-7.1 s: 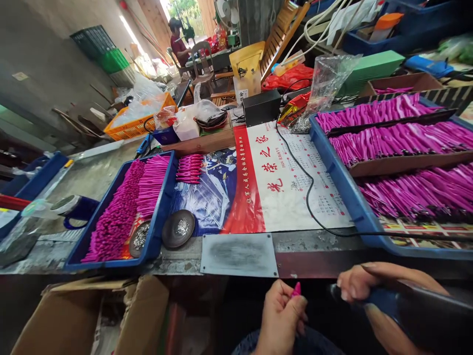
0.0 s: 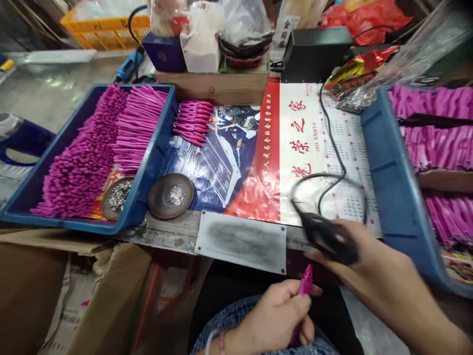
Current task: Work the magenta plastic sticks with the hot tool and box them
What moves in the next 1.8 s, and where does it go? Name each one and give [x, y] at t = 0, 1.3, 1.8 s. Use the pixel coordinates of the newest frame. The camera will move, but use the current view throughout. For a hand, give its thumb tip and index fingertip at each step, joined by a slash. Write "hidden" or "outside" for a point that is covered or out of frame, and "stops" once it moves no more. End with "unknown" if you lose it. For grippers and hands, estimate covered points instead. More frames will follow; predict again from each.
magenta plastic stick: [303, 296] [280, 290] [278, 297]
left hand: [315, 291]/[322, 295] [285, 277]/[270, 302] [282, 282]/[265, 310]
right hand: [318, 252]/[327, 234] [266, 306]/[289, 316] [267, 323]/[290, 328]

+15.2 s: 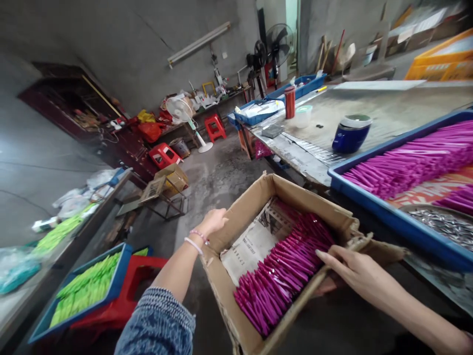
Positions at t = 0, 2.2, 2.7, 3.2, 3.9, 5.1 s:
open cardboard box of magenta sticks: [272, 258] [271, 268] [278, 261] [275, 255] [281, 252] [285, 249]
left hand: [229, 220]/[225, 218] [235, 195]/[232, 191] [215, 213]/[212, 211] [206, 232]/[203, 235] [212, 265]/[209, 271] [264, 222]/[260, 226]

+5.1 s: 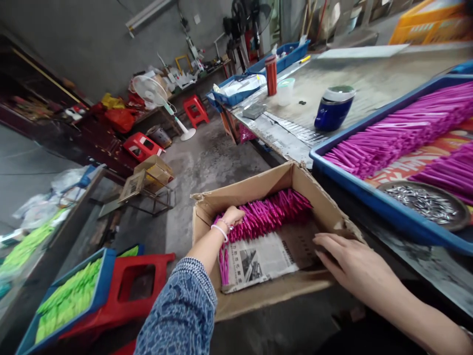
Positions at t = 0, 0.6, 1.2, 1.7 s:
left hand: [248, 211]/[244, 216] [246, 209]/[242, 213] [245, 212]/[241, 214] [211, 218]/[204, 204]
right hand: [323, 246]/[315, 242] [322, 245]/[319, 251] [322, 245]/[321, 253] [319, 292]/[329, 277]

